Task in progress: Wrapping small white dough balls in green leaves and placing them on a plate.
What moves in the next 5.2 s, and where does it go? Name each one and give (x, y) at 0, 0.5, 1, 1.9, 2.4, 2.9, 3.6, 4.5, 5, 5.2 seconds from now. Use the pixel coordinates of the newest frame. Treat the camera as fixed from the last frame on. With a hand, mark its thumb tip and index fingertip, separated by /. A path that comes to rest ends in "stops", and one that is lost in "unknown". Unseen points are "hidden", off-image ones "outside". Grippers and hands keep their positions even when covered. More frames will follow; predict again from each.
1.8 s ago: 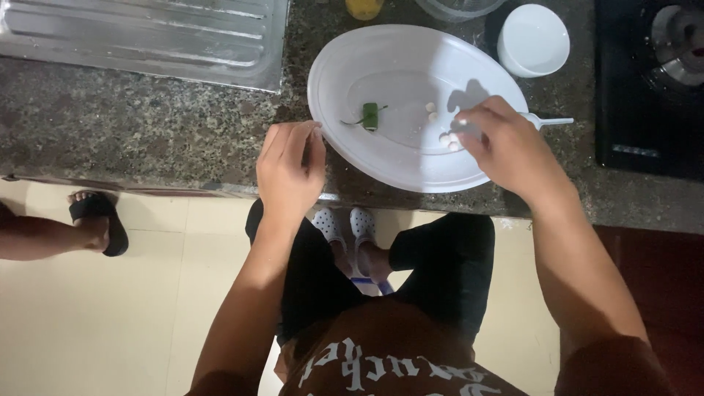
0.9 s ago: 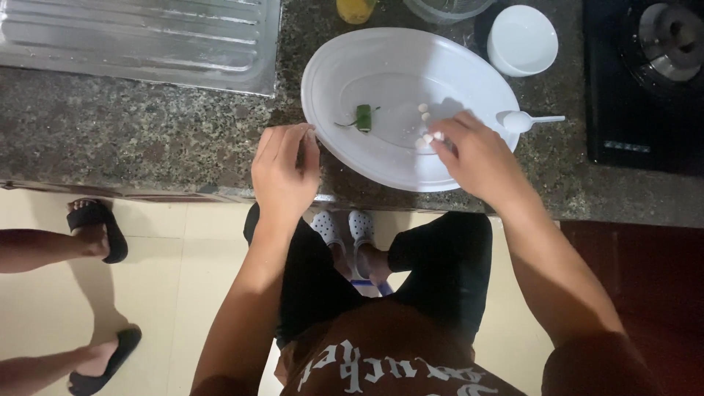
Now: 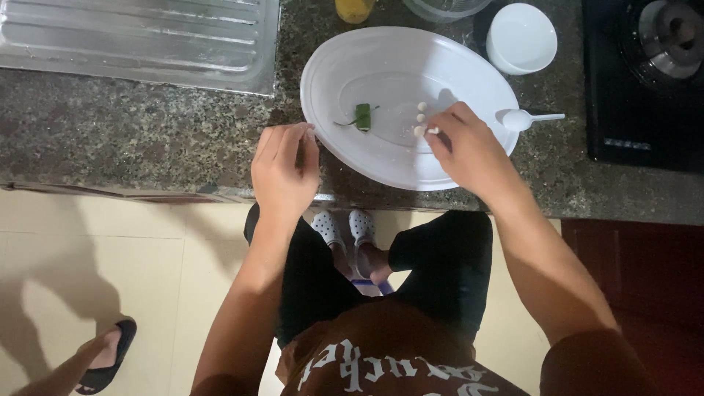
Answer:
small white dough ball: (418, 131) (418, 131) (418, 131) (418, 131) (418, 131) hidden hidden hidden (392, 129) (405, 126)
left hand: (305, 134)/(310, 135) (305, 132)/(312, 134) (307, 131)/(314, 131) (303, 154)/(307, 154) unknown
right hand: (427, 136)/(429, 126) (440, 154)/(439, 141) (431, 163)/(430, 144) (438, 151)/(438, 133) (446, 155)/(448, 129) (435, 159)/(426, 128) (435, 135)/(422, 128) (427, 139)/(416, 96) (458, 147)/(454, 133) (451, 146)/(450, 139)

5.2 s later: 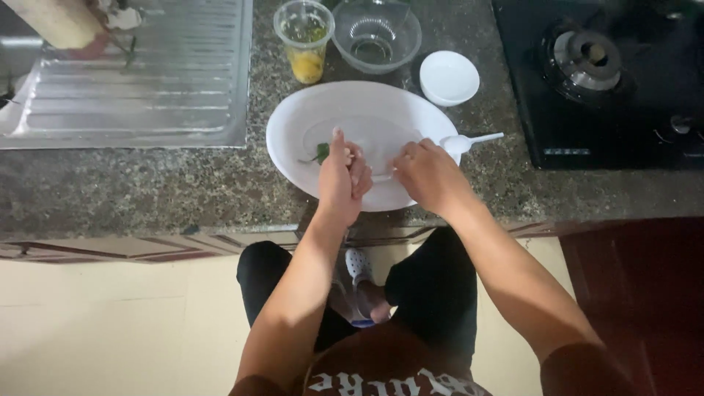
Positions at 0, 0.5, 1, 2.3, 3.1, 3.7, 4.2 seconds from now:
small white dough ball: (349, 160) hidden hidden hidden (353, 87) (357, 103) (343, 101)
small white dough ball: hidden hidden hidden hidden (403, 84) (382, 82) (396, 95)
left hand: (334, 130)/(358, 157) (356, 131)/(372, 131) (334, 103)/(352, 118) (357, 87)/(363, 90) (354, 73)/(356, 95) (359, 84)/(370, 100) (352, 78)/(351, 93)
right hand: (395, 172)/(395, 167) (399, 171)/(394, 169) (393, 127)/(391, 126) (378, 66)/(380, 83) (390, 69)/(404, 86) (383, 75)/(374, 86) (386, 76)/(392, 102)

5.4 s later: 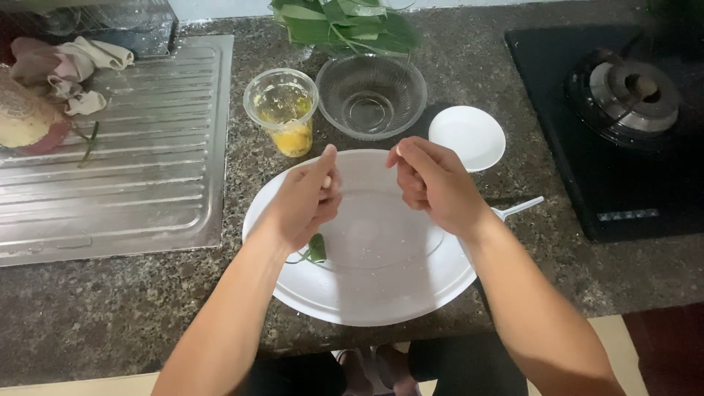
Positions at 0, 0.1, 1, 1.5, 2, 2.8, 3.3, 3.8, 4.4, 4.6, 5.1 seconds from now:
small white dough ball: (398, 152) hidden hidden hidden (398, 158) (408, 191) (410, 203) hidden hidden hidden (405, 175)
left hand: (333, 148)/(331, 188) (329, 146)/(325, 187) (335, 172)/(345, 158) (335, 149)/(350, 174) (343, 169)/(359, 173) (342, 190)/(366, 197) (363, 190)/(370, 208) (355, 184)/(356, 217) (333, 191)/(366, 192) (339, 181)/(365, 173) (344, 164)/(354, 179)
right hand: (403, 143)/(388, 162) (401, 144)/(388, 163) (396, 147)/(386, 161) (394, 148)/(386, 169) (397, 145)/(405, 183) (396, 179)/(380, 192) (390, 189)/(372, 201) (389, 202)/(365, 205) (392, 192)/(368, 194) (404, 167)/(385, 160) (404, 170)/(398, 144)

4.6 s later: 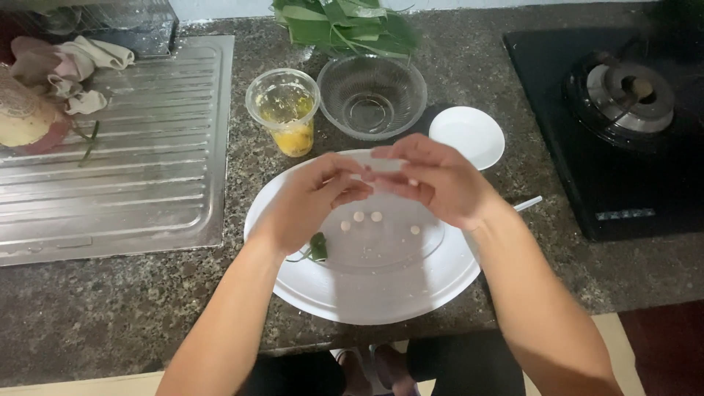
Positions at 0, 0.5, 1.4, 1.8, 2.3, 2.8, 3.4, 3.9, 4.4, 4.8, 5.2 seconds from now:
small white dough ball: hidden (406, 174) hidden hidden (388, 165) hidden hidden (390, 172) (383, 179) hidden hidden
left hand: (341, 181)/(367, 172) (346, 164)/(356, 178) (359, 177)/(367, 169) (357, 174)/(367, 174) (361, 179)/(368, 172) (361, 182)/(370, 173) (359, 179)/(367, 171) (358, 176)/(370, 166) (357, 171)/(370, 167) (353, 174)/(367, 162) (359, 170)/(372, 175)
right hand: (405, 167)/(387, 160) (405, 169)/(400, 143) (391, 167)/(385, 182) (388, 170)/(376, 175) (390, 175)/(378, 168) (389, 173)/(382, 178) (388, 177)/(381, 175) (392, 170)/(381, 168) (387, 172)/(377, 177) (387, 175)/(387, 186) (384, 182)/(375, 182)

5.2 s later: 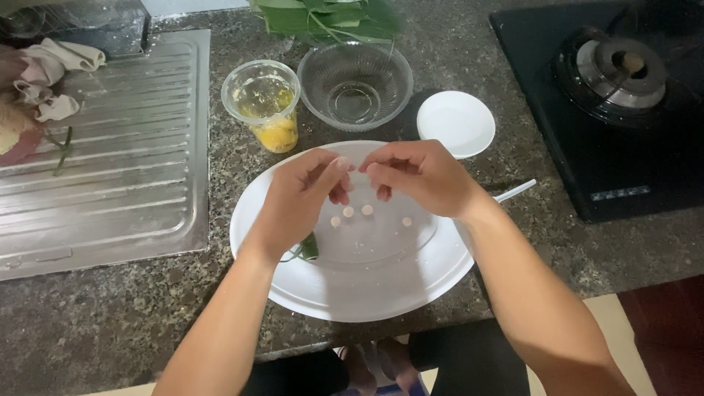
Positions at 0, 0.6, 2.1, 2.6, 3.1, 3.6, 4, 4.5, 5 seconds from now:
left hand: (344, 162)/(358, 167) (343, 164)/(355, 164) (344, 164)/(357, 171) (348, 165)/(359, 170) (348, 174)/(355, 177) (355, 178)/(349, 181) (346, 167)/(346, 164) (345, 165)/(351, 172) (346, 165)/(349, 175)
right hand: (370, 174)/(362, 174) (373, 169)/(360, 173) (371, 166)/(355, 163) (373, 163)/(363, 177) (376, 157)/(380, 193) (369, 183)/(364, 183) (371, 188)/(368, 178) (370, 177)/(363, 180) (369, 173)/(358, 172)

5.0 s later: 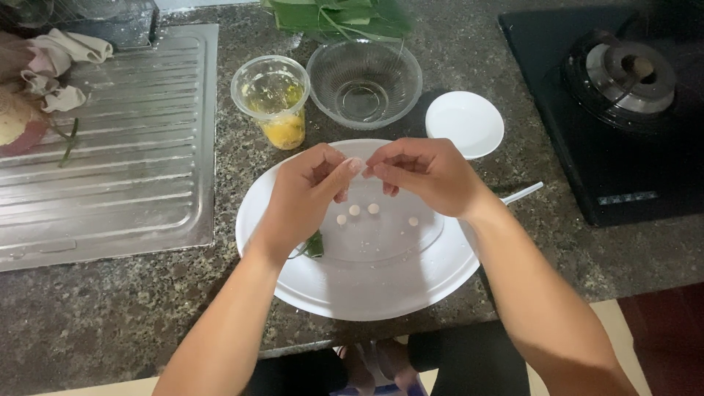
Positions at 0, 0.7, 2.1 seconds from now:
left hand: (355, 163)/(357, 173) (355, 164)/(358, 173) (344, 162)/(353, 155)
right hand: (378, 172)/(366, 170) (377, 181)/(370, 174) (384, 180)/(382, 173)

